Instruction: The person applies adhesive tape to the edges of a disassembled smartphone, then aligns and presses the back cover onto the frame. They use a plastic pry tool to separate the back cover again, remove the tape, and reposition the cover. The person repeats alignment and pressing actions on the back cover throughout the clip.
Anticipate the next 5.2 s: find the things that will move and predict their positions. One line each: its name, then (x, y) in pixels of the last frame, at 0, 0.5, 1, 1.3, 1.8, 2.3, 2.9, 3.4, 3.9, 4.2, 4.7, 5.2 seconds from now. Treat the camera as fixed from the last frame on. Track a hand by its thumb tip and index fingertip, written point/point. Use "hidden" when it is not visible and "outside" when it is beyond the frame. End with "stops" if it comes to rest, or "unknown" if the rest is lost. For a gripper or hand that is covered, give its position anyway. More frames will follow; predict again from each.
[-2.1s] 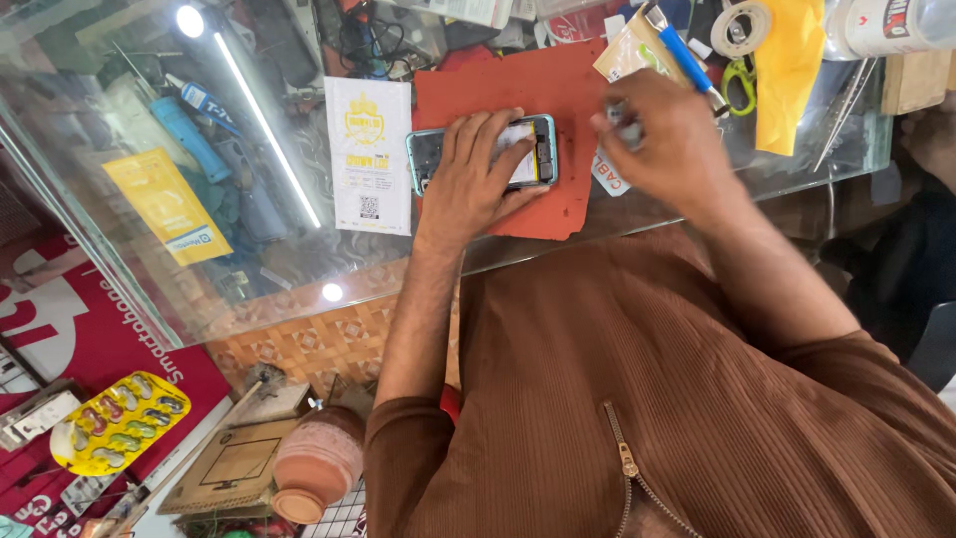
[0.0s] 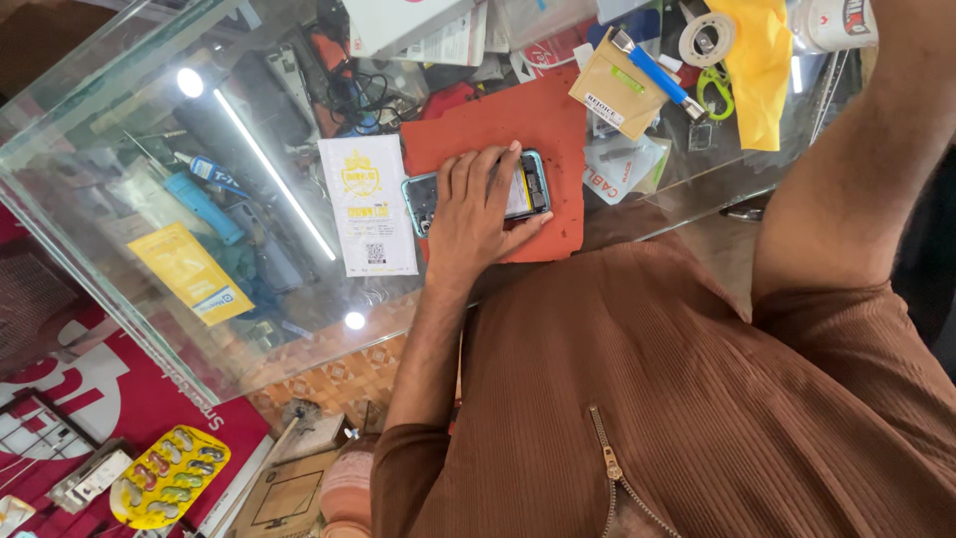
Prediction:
opened smartphone with light blue frame: (475, 193) (480, 187) (477, 205) (478, 214) (486, 221) stops
orange precision screwdriver with black cap: hidden hidden hidden (575, 103) (582, 170) (578, 173) (557, 195) (553, 199) (553, 192) (557, 199) (551, 190) (553, 184)
left hand: (549, 214)/(512, 144) (553, 209)/(517, 139) (549, 226)/(516, 159) (549, 237)/(517, 172) (558, 246)/(527, 177) (558, 247)/(528, 178) (560, 249)/(529, 178) (560, 248)/(529, 181) stops

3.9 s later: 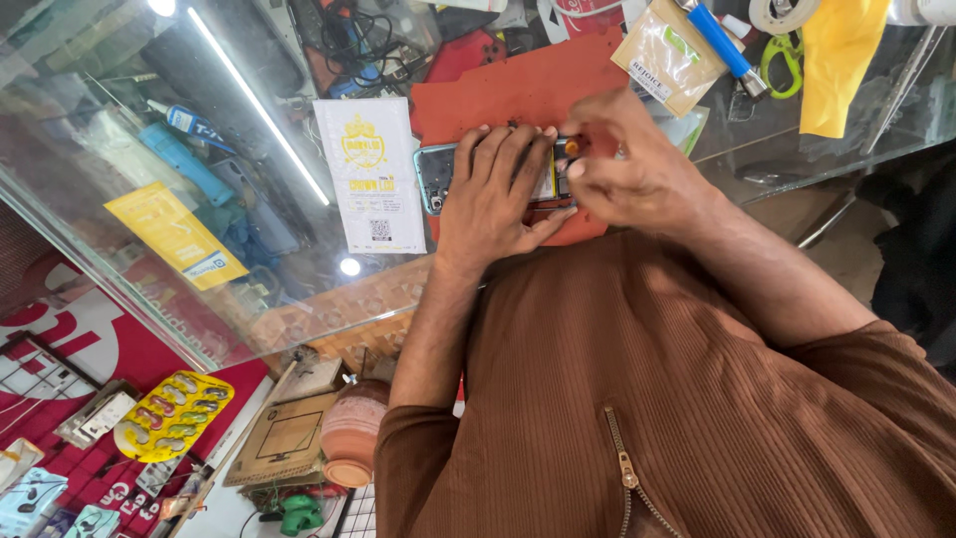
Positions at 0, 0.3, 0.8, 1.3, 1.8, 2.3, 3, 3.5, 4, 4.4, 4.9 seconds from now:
opened smartphone with light blue frame: (494, 176) (495, 177) (492, 179) (491, 179) (490, 179) (490, 177) (494, 177) (493, 179) (491, 177) (493, 170) (498, 150)
orange precision screwdriver with black cap: (572, 149) (577, 157) (573, 146) (578, 139) (576, 139) (609, 96) (577, 149) (581, 146) (644, 52) (660, 59) (668, 72)
left hand: (573, 208)/(543, 134) (572, 209)/(543, 136) (569, 209)/(539, 136) (566, 208)/(538, 136) (566, 209)/(538, 133) (563, 210)/(537, 133) (569, 212)/(543, 135) (568, 213)/(542, 135) (565, 212)/(542, 133) (571, 200)/(542, 118) (564, 197)/(521, 97)
right hand: (579, 169)/(581, 164) (588, 172)/(584, 168) (575, 169)/(585, 163) (573, 156)/(576, 148) (572, 160)/(583, 145) (605, 125)/(602, 76) (585, 161)/(574, 132) (585, 153)/(589, 113) (632, 61)/(638, 49) (670, 77)/(670, 49) (609, 146)/(613, 118)

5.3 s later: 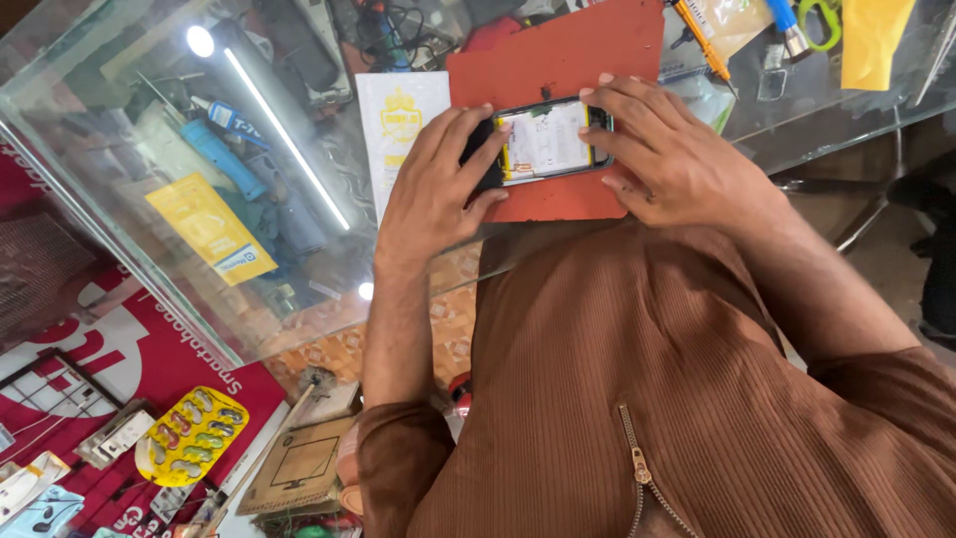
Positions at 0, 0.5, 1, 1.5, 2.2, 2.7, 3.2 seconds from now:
opened smartphone with light blue frame: (535, 142) (545, 107) (558, 92) (574, 78) (553, 81) (553, 85) (580, 111)
left hand: (502, 201)/(501, 127) (515, 142)/(505, 97) (498, 118)/(525, 82) (557, 100)/(568, 60) (591, 88)/(601, 53) (576, 88)/(593, 68) (560, 129)/(556, 84)
right hand: (613, 178)/(592, 133) (612, 115)/(588, 91) (609, 88)/(605, 75) (632, 80)/(635, 49) (631, 77)/(630, 55) (626, 73)/(627, 59) (603, 125)/(615, 82)

